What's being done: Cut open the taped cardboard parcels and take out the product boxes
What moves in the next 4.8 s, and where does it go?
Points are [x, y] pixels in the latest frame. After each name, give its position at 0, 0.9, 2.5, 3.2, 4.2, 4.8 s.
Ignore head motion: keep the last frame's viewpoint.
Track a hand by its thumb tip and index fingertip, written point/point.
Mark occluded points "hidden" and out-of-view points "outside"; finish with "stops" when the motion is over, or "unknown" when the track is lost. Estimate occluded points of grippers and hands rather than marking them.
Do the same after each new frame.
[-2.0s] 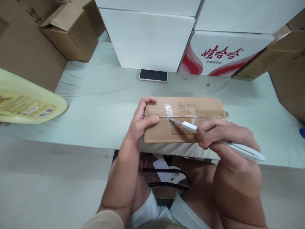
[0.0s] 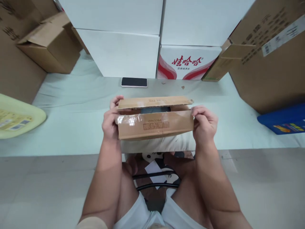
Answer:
cardboard parcel with green print: [155, 119] [157, 132] hidden [150, 114] hidden [90, 102]
white and light blue product box: hidden [156, 121] hidden [150, 105] [191, 94] [172, 118]
left hand: [118, 109]/[125, 113] [144, 129]/[148, 128] unknown
right hand: [196, 113]/[194, 115] [170, 135]/[163, 131] [135, 116]/[124, 118] [162, 114]/[165, 108] [212, 104]/[206, 86] [191, 127]/[174, 114]

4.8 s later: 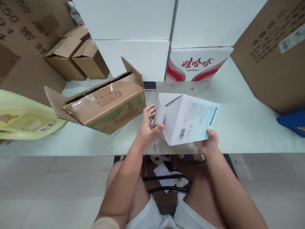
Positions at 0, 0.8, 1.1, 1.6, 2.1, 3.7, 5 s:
white and light blue product box: [186, 119] [175, 120] [177, 120] [179, 118] [179, 103] [227, 78] [225, 61]
left hand: [163, 124]/[155, 106] [161, 118]/[152, 102] [157, 120]/[157, 104] [161, 124]/[155, 105] [172, 129]/[178, 121] [197, 125]/[189, 92] [168, 128]/[162, 133]
right hand: [205, 128]/[186, 116] [198, 129]/[184, 119] [204, 129]/[190, 121] [201, 126]/[192, 115] [202, 120]/[188, 115] [235, 118]/[233, 100] [214, 74]/[213, 76]

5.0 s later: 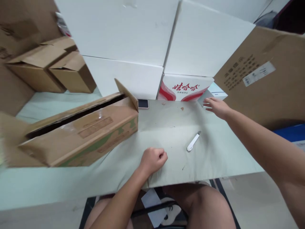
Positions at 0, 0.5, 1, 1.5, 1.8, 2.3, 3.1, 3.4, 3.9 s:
cardboard parcel with green print: [83, 132] [81, 145] [200, 121] [238, 119] [229, 104] [216, 93] stops
plain taped cardboard parcel: [74, 72] [74, 72] [74, 72] [74, 72] [74, 72] [74, 72] [74, 72] [74, 72] [67, 74]
left hand: [163, 153]/[157, 160] [158, 153]/[156, 161] [171, 174]/[169, 177] [174, 165]/[170, 171] [175, 160]/[170, 167] [169, 152]/[164, 159] [145, 140]/[145, 150] [129, 141]/[124, 148] [136, 142]/[134, 149]
right hand: [203, 99]/[202, 100] [128, 111]/[129, 111] [244, 151]/[240, 142] [276, 142]/[278, 135] [258, 122]/[259, 116] [242, 94]/[227, 95] [126, 115]/[125, 117] [66, 88]/[63, 75] [66, 87]/[64, 73]

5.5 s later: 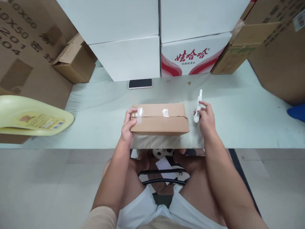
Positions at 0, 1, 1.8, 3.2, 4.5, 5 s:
white utility knife: [198, 106] [173, 138] [211, 140] [218, 126] [199, 113] [199, 113]
plain taped cardboard parcel: [160, 119] [167, 127] [169, 127] [171, 126] [169, 126] [168, 124]
left hand: [135, 121]/[135, 112] [150, 134]/[150, 117] [149, 133]/[148, 116] [148, 132]/[147, 117] [142, 137]/[142, 131] [142, 141]/[147, 127]
right hand: [198, 113]/[197, 105] [168, 137]/[163, 134] [204, 136]/[195, 135] [208, 118]/[203, 126] [202, 122]/[194, 122] [205, 128]/[193, 131]

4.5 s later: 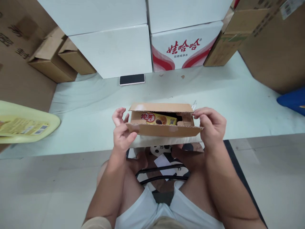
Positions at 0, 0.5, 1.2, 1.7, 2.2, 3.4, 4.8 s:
plain taped cardboard parcel: [163, 121] [164, 120] [159, 120] [159, 119] [87, 101] [87, 93] [87, 93]
yellow snack box: [159, 119] [159, 119] [147, 115] [142, 108] [180, 97] [143, 3] [226, 79]
left hand: [136, 135]/[135, 129] [135, 139]/[140, 124] [123, 134]/[120, 119] [114, 120]/[118, 134] [61, 123]/[70, 127] [128, 57]/[130, 57] [154, 121]/[153, 118]
right hand: [197, 114]/[189, 115] [201, 120]/[188, 125] [154, 126]/[149, 113] [153, 115]/[143, 94] [185, 106]/[186, 101] [162, 61]/[168, 49] [231, 81]/[236, 80]

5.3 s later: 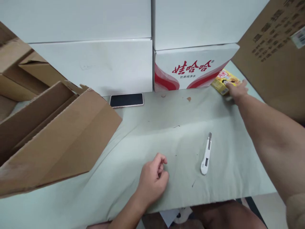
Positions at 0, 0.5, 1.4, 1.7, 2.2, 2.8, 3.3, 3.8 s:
plain taped cardboard parcel: [55, 140] [55, 140] [148, 120] [279, 111] [248, 87] [231, 75] stops
small taped cardboard parcel: [43, 70] [43, 70] [43, 70] [43, 70] [43, 70] [43, 70] [43, 70] [36, 72]
left hand: [163, 174]/[163, 167] [161, 178]/[162, 173] [156, 187]/[162, 185] [157, 181]/[163, 182] [160, 167]/[161, 174] [162, 163]/[158, 170] [103, 162]/[92, 176] [72, 153]/[59, 167]

